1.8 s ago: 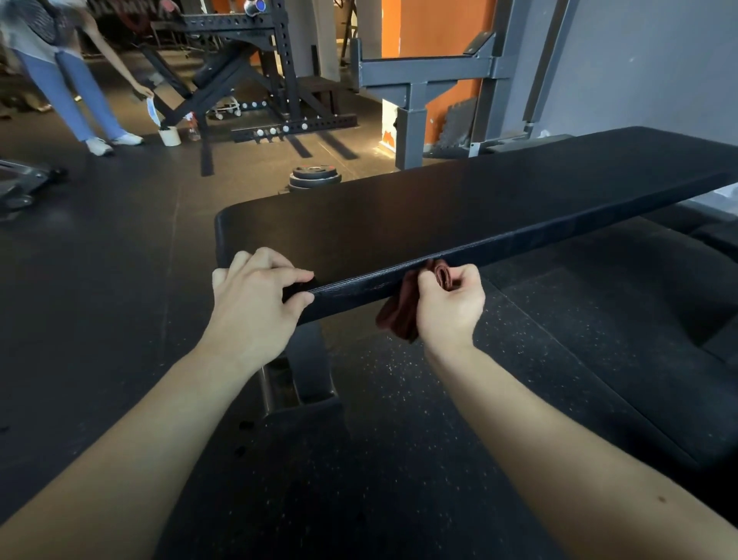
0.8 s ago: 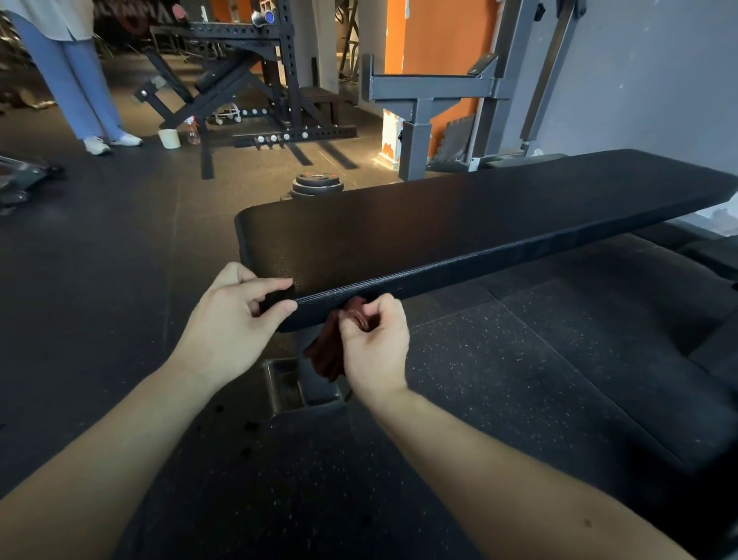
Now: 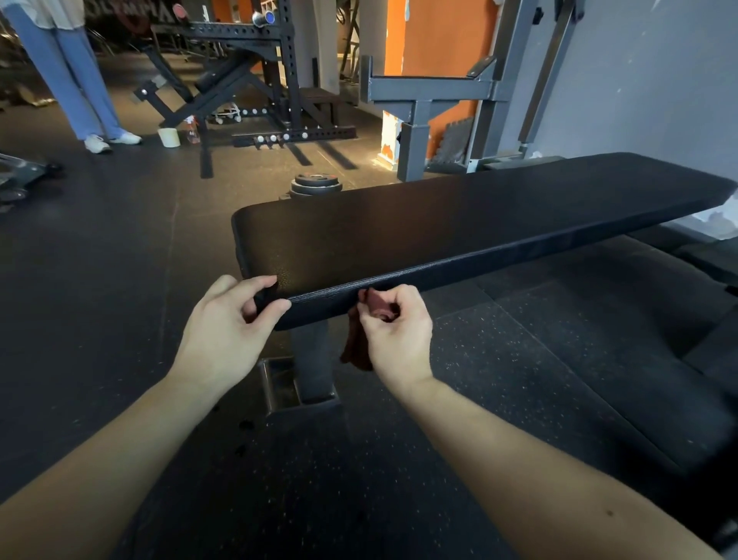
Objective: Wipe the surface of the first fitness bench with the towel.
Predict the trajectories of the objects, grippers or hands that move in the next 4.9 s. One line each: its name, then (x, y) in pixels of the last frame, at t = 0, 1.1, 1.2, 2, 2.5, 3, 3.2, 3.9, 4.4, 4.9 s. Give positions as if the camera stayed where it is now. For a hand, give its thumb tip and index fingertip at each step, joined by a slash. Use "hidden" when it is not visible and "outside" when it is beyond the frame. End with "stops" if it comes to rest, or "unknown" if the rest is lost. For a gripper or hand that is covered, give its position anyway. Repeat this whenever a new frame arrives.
dark reddish-brown towel: (364, 326) (347, 325) (313, 338) (249, 355) (316, 333) (371, 314) (349, 315) (413, 305) (303, 359) outside
left hand: (282, 299)/(274, 273) (267, 301)/(271, 271) (266, 303)/(272, 273) (239, 302)/(256, 277) (249, 306)/(259, 280) (262, 310)/(260, 281) (266, 304)/(260, 282) (286, 307)/(275, 291) (268, 314)/(265, 286) outside
right hand: (365, 307)/(374, 312) (357, 303)/(365, 314) (318, 320)/(326, 326) (253, 336)/(253, 334) (320, 324)/(323, 325) (376, 296)/(388, 301) (355, 299)/(362, 306) (433, 281)/(440, 287) (316, 327)/(322, 326) (18, 70)/outside

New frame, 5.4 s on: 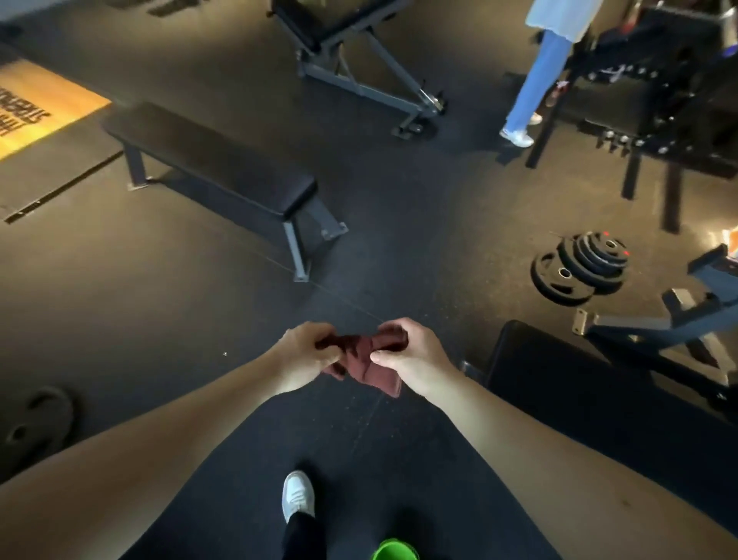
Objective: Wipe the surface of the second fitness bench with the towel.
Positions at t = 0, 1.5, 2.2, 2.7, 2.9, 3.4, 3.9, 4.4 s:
dark reddish-brown towel: (366, 359) (215, 101) (235, 57) outside (267, 0) outside (160, 7) (148, 38)
left hand: (331, 356)/(329, 360) (212, 95)/(211, 98) (226, 55)/(218, 57) (264, 2)/(264, 8) outside/(261, 2) outside outside (140, 32)/(139, 30)
right hand: (373, 359)/(378, 335) (212, 83)/(210, 103) (245, 51)/(228, 44) outside outside outside (159, 16)/(162, 26) (141, 46)/(144, 53)

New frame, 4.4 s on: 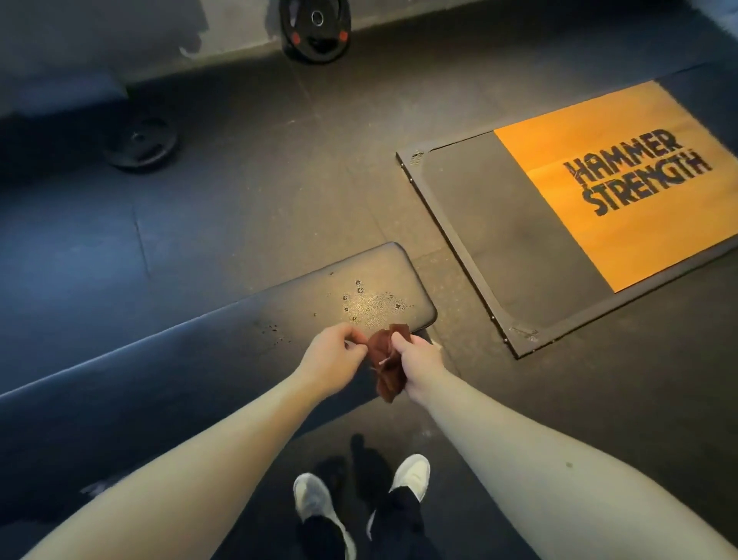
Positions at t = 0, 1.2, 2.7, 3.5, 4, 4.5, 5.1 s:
dark reddish-brown towel: (389, 360) (404, 302) (395, 301) (390, 270) (369, 276) (347, 268) (352, 280)
left hand: (364, 343)/(368, 343) (377, 332)/(367, 306) (364, 329)/(346, 305) (364, 328)/(345, 304) (364, 328)/(346, 303) (364, 327)/(346, 304) (340, 348)/(321, 332)
right hand: (393, 336)/(386, 338) (395, 315)/(395, 295) (384, 314)/(382, 296) (386, 279)/(383, 266) (367, 286)/(359, 272) (345, 278)/(339, 266) (349, 292)/(347, 282)

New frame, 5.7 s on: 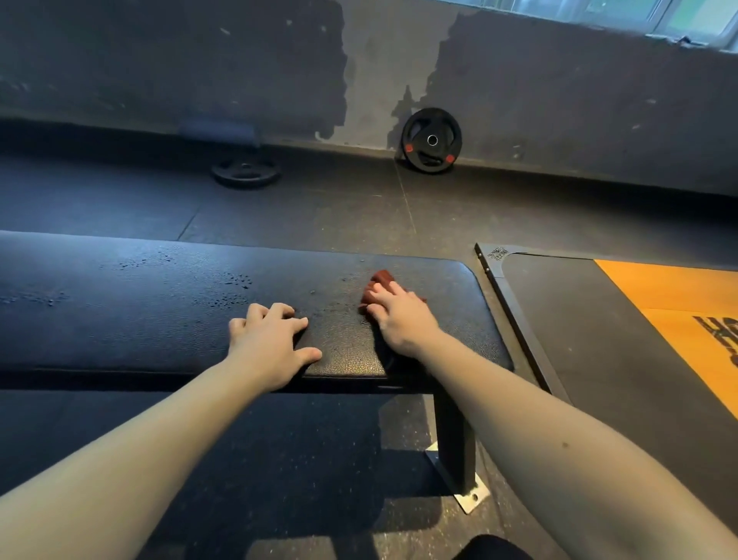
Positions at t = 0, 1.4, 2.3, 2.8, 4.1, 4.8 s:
dark reddish-brown towel: (382, 291) (441, 337) (357, 334) (338, 328) (357, 284) (382, 263)
left hand: (325, 345)/(309, 315) (327, 347)/(309, 312) (285, 354)/(272, 320) (276, 357)/(261, 320) (249, 345)/(214, 312) (251, 346)/(221, 317)
right hand: (374, 302)/(370, 292) (408, 352)/(413, 337) (345, 364)/(342, 345) (314, 349)/(317, 332) (346, 297)/(347, 288) (364, 267)/(369, 267)

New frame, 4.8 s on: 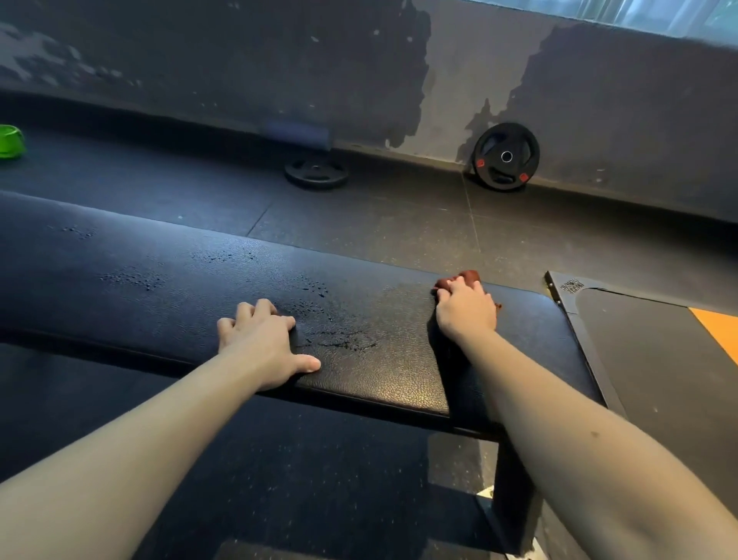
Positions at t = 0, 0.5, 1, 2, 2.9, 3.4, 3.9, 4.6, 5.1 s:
dark reddish-brown towel: (464, 288) (412, 268) (374, 281) (357, 345) (339, 336) (299, 319) (311, 300) (313, 278) (299, 260)
left hand: (325, 360)/(296, 323) (325, 359)/(297, 320) (323, 356)/(293, 313) (273, 360)/(259, 325) (240, 352)/(214, 325) (243, 340)/(213, 320) (246, 339)/(216, 318) (247, 338)/(220, 315) (247, 337)/(219, 311)
right hand: (444, 290)/(447, 290) (404, 274)/(401, 276) (363, 297)/(364, 297) (328, 368)/(336, 343) (327, 363)/(325, 342) (277, 344)/(280, 326) (281, 318)/(292, 310) (299, 289)/(302, 289) (280, 270)/(285, 272)

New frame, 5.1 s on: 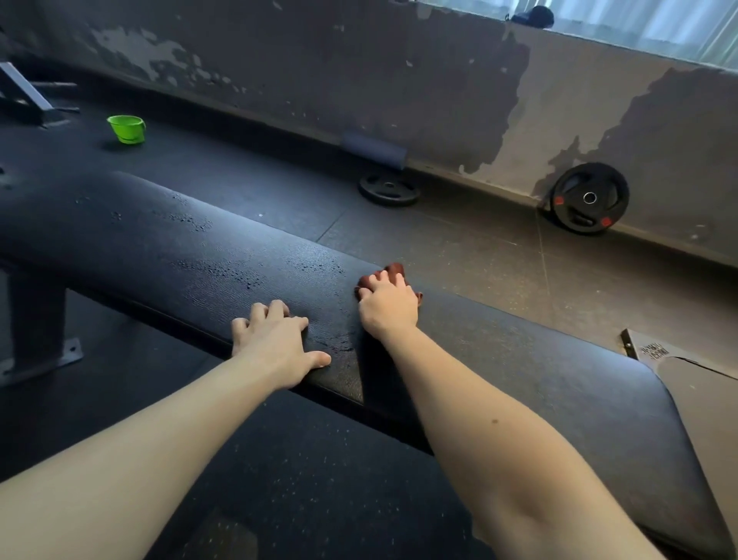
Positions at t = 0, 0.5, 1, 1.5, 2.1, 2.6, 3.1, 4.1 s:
dark reddish-brown towel: (386, 282) (411, 292) (418, 321) (405, 361) (324, 374) (355, 406) (350, 360) (379, 350)
left hand: (335, 352)/(309, 320) (325, 349)/(307, 320) (308, 354)/(296, 325) (304, 352)/(292, 323) (291, 369)/(317, 323) (326, 386)/(305, 390) (278, 335)/(273, 308) (243, 319)/(251, 295)
right hand: (368, 289)/(370, 290) (391, 296)/(393, 298) (392, 329)/(400, 318) (387, 381)/(388, 353) (333, 356)/(313, 352) (381, 372)/(384, 352) (326, 353)/(362, 326) (353, 349)/(382, 332)

